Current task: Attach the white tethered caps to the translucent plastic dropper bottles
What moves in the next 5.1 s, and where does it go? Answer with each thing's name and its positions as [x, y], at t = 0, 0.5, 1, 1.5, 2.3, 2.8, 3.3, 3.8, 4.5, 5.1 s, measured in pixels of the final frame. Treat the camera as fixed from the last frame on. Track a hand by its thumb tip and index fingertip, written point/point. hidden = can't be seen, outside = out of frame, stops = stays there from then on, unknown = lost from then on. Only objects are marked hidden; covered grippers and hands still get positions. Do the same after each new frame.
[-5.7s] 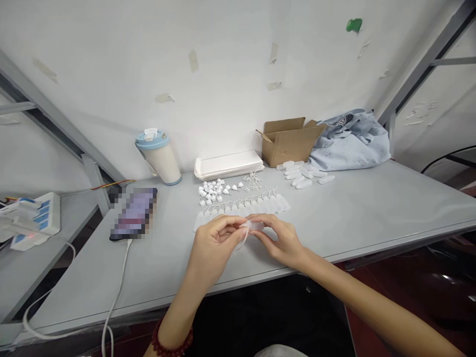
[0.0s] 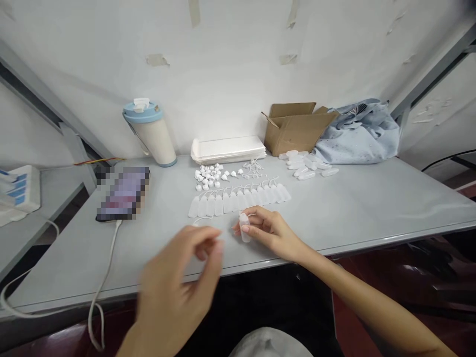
translucent dropper bottle: [245, 228] [241, 249] [211, 246] [202, 245] [202, 240] stops
white cap tether: [243, 218] [239, 229] [209, 225] [203, 223] stops
right hand: [243, 229]/[241, 221] [237, 238]/[230, 234] [233, 246]/[225, 239] [232, 247]/[225, 242] [232, 247]/[225, 241] [231, 247]/[225, 242] [232, 246]/[225, 241] [270, 188]/[266, 189] [314, 180]/[303, 176] [300, 177]/[298, 172]

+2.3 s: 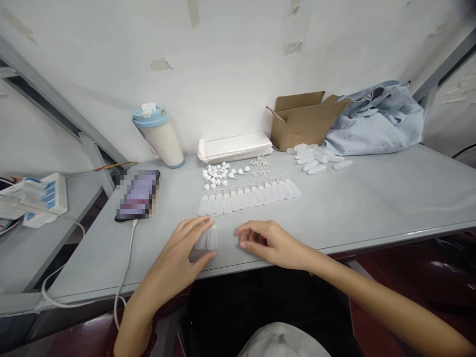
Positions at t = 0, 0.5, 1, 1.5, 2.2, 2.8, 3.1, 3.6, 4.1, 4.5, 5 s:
translucent dropper bottle: hidden hidden hidden hidden [319, 170] [316, 170] [267, 201] [254, 230] [253, 231] [255, 224] [255, 222]
white cap tether: hidden hidden hidden hidden hidden [246, 160] [247, 206] [240, 219] [236, 216] [244, 213] [244, 214]
left hand: [212, 249]/[216, 224] [211, 249]/[211, 221] [211, 249]/[209, 221] [230, 200]/[232, 191] [261, 178]/[258, 176] [248, 171]/[254, 174] [242, 209]/[250, 210] [235, 229]/[241, 229] [238, 232]/[247, 230] [244, 238]/[257, 232] [250, 239]/[257, 228]
right hand: [242, 244]/[234, 239] [241, 244]/[235, 239] [242, 243]/[235, 238] [278, 184]/[274, 185] [325, 174]/[313, 169] [310, 171]/[307, 166] [271, 209]/[269, 200] [259, 237]/[253, 228] [254, 240]/[244, 221] [255, 233]/[244, 217] [256, 228]/[247, 217]

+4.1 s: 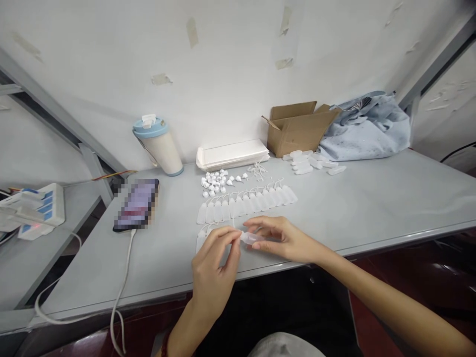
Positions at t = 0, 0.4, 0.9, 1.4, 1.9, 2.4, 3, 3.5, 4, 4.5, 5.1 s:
translucent dropper bottle: [251, 238] [253, 231] [253, 229] [255, 242] [219, 248] [223, 248] [220, 243] stops
white cap tether: [234, 223] [243, 220] [243, 221] [248, 224] [219, 231] [222, 230] [220, 225] stops
left hand: [236, 239]/[245, 237] [243, 245]/[255, 239] [249, 246]/[255, 235] [251, 250]/[255, 230] [217, 257]/[225, 243] [219, 257]/[226, 246] [217, 253]/[225, 244] [203, 252]/[215, 241] [237, 199]/[244, 199] [265, 180]/[267, 176] [240, 175]/[251, 161]
right hand: [253, 247]/[243, 228] [254, 240]/[242, 225] [254, 235]/[246, 224] [253, 238]/[246, 232] [252, 235]/[247, 230] [251, 236]/[246, 231] [250, 238]/[246, 233] [252, 235]/[248, 231] [296, 172]/[293, 171] [331, 169]/[322, 161] [335, 180]/[325, 172]

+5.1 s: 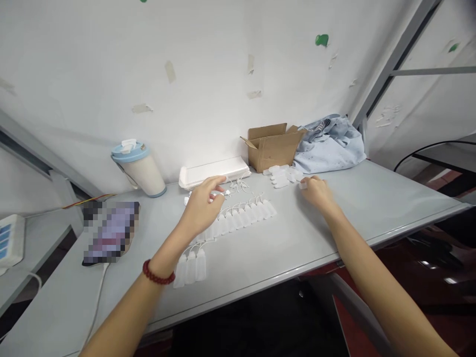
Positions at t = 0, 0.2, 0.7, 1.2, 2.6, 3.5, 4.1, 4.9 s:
translucent dropper bottle: [302, 184] [303, 188] [245, 229] [238, 240] [240, 238] [232, 242] [237, 241] [224, 264]
white cap tether: [221, 192] [220, 213] [222, 233] [228, 232] [228, 234] [226, 232] [235, 232] [227, 249]
left hand: [218, 195]/[229, 181] [217, 218]/[227, 211] [215, 235]/[217, 233] [225, 239]/[232, 236] [234, 240]/[234, 241] [229, 239]/[234, 234] [234, 261]/[237, 236] [219, 273]/[229, 256]
right hand: [309, 191]/[301, 185] [304, 193]/[300, 187] [242, 228]/[249, 227] [236, 240]/[241, 237] [236, 243]/[234, 240] [234, 254]/[226, 232] [231, 247]/[228, 231] [225, 259]/[219, 254]

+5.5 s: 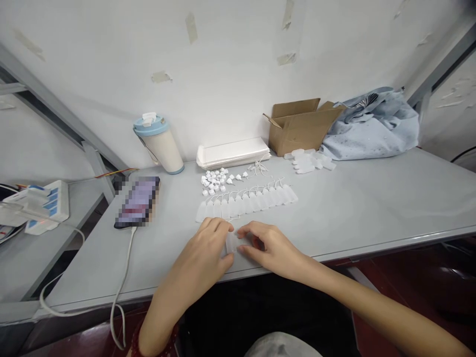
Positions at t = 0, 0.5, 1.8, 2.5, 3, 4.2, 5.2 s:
translucent dropper bottle: hidden hidden [303, 169] [310, 174] [253, 211] [256, 219] [254, 222]
white cap tether: hidden hidden hidden [250, 153] [239, 217] [250, 228] [238, 220]
left hand: [224, 250]/[236, 237] [219, 251]/[235, 236] [269, 175]/[267, 169] [254, 154]/[254, 152] [241, 209]/[241, 208] [246, 220]/[255, 215] [246, 221]/[244, 232]
right hand: [242, 248]/[237, 239] [238, 255]/[228, 242] [311, 171]/[302, 169] [305, 177]/[301, 173] [257, 215]/[253, 208] [254, 223]/[244, 208] [251, 228]/[246, 218]

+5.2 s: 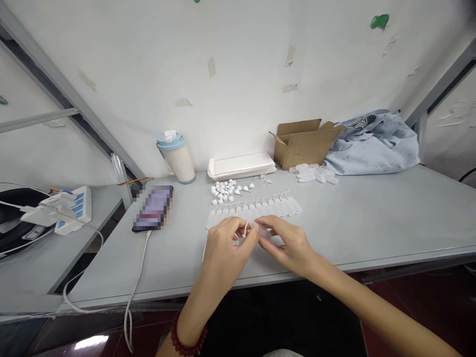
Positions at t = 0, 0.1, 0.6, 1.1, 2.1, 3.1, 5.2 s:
translucent dropper bottle: [261, 229] [262, 230] [262, 228] [262, 238] [244, 247] stops
white cap tether: [247, 227] [252, 226] [256, 222] [260, 220] hidden [246, 229] [242, 230]
left hand: [254, 228]/[252, 238] [255, 228]/[252, 239] [257, 237]/[260, 227] [264, 245]/[265, 222] [242, 253]/[249, 245] [241, 253]/[248, 243] [272, 188]/[272, 182]
right hand: [259, 235]/[255, 225] [260, 235]/[254, 225] [258, 225]/[253, 226] [256, 227]/[252, 226] [250, 250]/[246, 246] [248, 253]/[244, 245] [310, 187]/[307, 184]

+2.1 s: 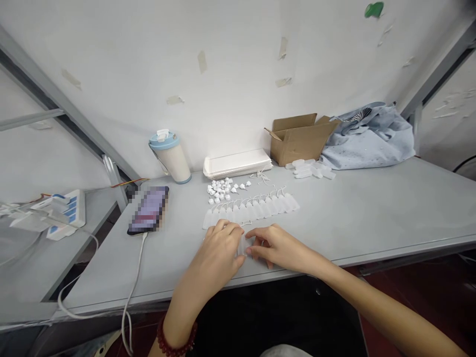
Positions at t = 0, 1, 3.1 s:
left hand: [239, 252]/[246, 243] [239, 252]/[246, 242] [269, 185]/[269, 178]
right hand: [248, 249]/[243, 245] [245, 252]/[241, 244] [307, 183]/[304, 180]

